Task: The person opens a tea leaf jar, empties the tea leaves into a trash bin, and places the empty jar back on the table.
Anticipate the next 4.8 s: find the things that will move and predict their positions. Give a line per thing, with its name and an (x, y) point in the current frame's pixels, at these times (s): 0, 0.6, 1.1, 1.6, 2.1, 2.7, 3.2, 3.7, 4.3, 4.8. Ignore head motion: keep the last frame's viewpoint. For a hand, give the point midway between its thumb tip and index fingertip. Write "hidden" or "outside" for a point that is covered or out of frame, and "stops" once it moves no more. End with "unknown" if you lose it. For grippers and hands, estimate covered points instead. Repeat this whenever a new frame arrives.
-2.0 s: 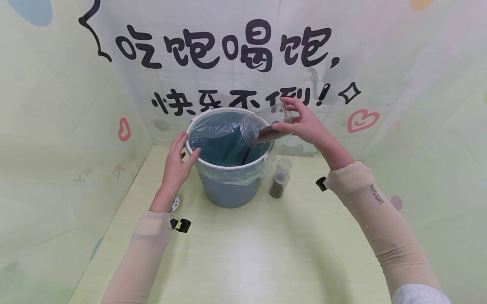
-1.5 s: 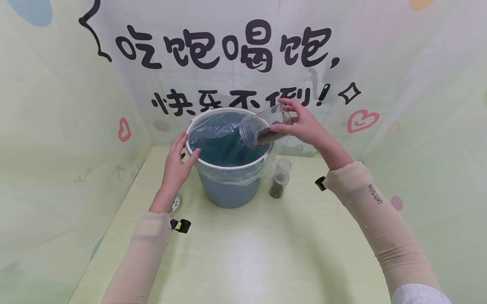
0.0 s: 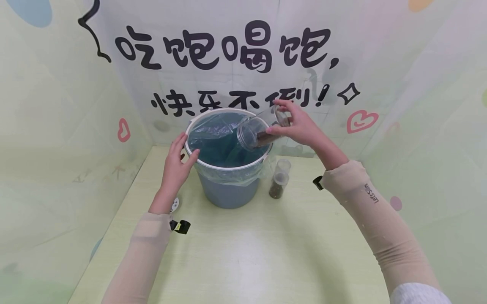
large clear plastic jar: (262, 128) (261, 129) (261, 130) (258, 132) (256, 134) (256, 135) (253, 127) (253, 122) (257, 122) (259, 124)
right hand: (263, 115) (263, 116) (261, 117) (255, 120) (253, 122) (250, 125) (253, 115) (255, 111) (259, 111) (259, 112)

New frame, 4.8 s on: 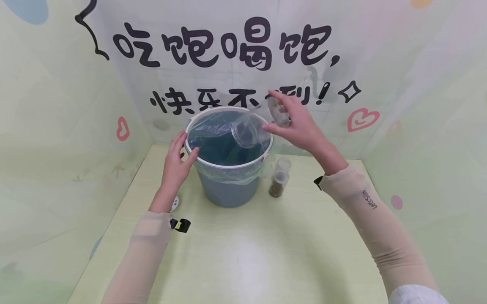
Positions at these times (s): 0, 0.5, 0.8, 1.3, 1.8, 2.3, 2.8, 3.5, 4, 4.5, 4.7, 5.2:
large clear plastic jar: (259, 122) (261, 127) (260, 127) (263, 108) (267, 102) (280, 94) (290, 90) (292, 87) (309, 83) (319, 86) (326, 88) (331, 97)
right hand: (259, 111) (258, 115) (258, 116) (273, 104) (277, 108) (290, 106) (299, 107) (304, 102) (312, 104) (312, 104) (312, 104) (316, 108)

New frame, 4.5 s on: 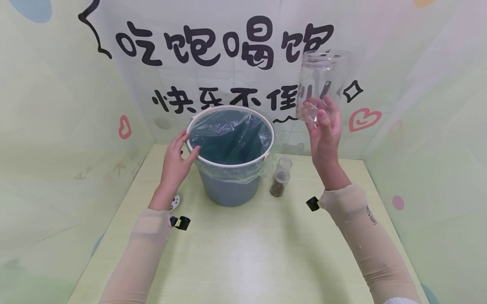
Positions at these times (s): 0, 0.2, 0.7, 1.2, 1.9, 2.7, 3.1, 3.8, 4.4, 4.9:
large clear plastic jar: (321, 85) (328, 87) (333, 96) (338, 115) (336, 132) (322, 157) (317, 166) (316, 175) (319, 181) (319, 179)
right hand: (314, 103) (314, 103) (318, 107) (325, 117) (324, 135) (314, 161) (310, 168) (310, 180) (321, 181) (330, 164)

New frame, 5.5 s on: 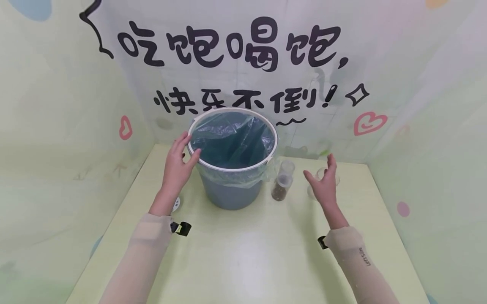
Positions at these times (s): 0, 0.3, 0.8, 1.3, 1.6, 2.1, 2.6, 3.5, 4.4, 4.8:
small clear tea jar: (282, 187) (282, 187) (282, 187) (282, 187) (282, 187) (281, 188) (282, 189) (299, 173) (298, 137) (288, 137)
small translucent jar lid: (285, 180) (285, 180) (285, 180) (285, 180) (285, 180) (284, 180) (285, 180) (304, 162) (298, 120) (287, 120)
right hand: (312, 162) (297, 165) (287, 171) (283, 179) (281, 182) (278, 184) (275, 188) (291, 170) (288, 134) (278, 135)

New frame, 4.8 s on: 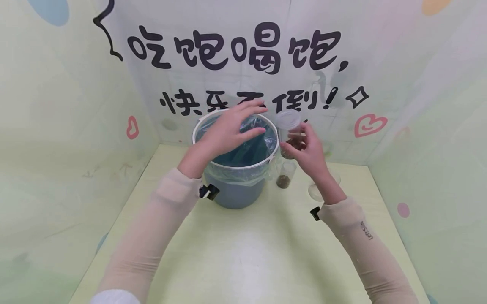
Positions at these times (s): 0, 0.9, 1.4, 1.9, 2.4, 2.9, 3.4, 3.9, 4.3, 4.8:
small clear tea jar: (290, 137) (283, 146) (282, 145) (280, 148) (279, 149) (279, 151) stops
small translucent jar lid: (288, 120) (275, 136) (272, 134) (268, 138) (265, 141) (266, 142) (264, 143) (266, 144) (258, 140) (231, 133)
left hand: (260, 121) (274, 138) (271, 129) (267, 138) (267, 137) (266, 142) (259, 139) (265, 147) (259, 139) (230, 131)
right hand: (280, 135) (268, 149) (269, 143) (267, 146) (265, 148) (266, 149) (264, 149) (268, 150) stops

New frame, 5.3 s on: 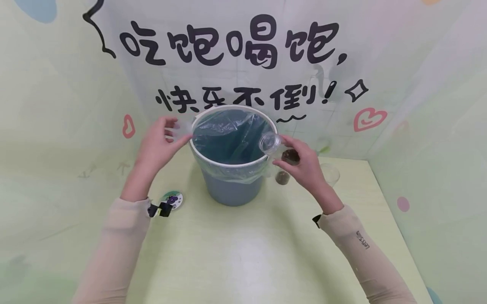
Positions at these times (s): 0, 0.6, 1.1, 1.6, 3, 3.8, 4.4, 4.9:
small clear tea jar: (279, 150) (280, 151) (283, 151) (283, 151) (287, 149) (285, 144) (284, 141) (286, 134)
small translucent jar lid: (180, 131) (165, 154) (170, 171) (176, 182) (179, 184) hidden hidden hidden
left hand: (178, 127) (161, 151) (166, 169) (169, 183) (173, 186) (178, 143) (187, 137) (186, 137)
right hand: (270, 149) (271, 149) (273, 150) (274, 150) (278, 148) (275, 143) (275, 138) (278, 130)

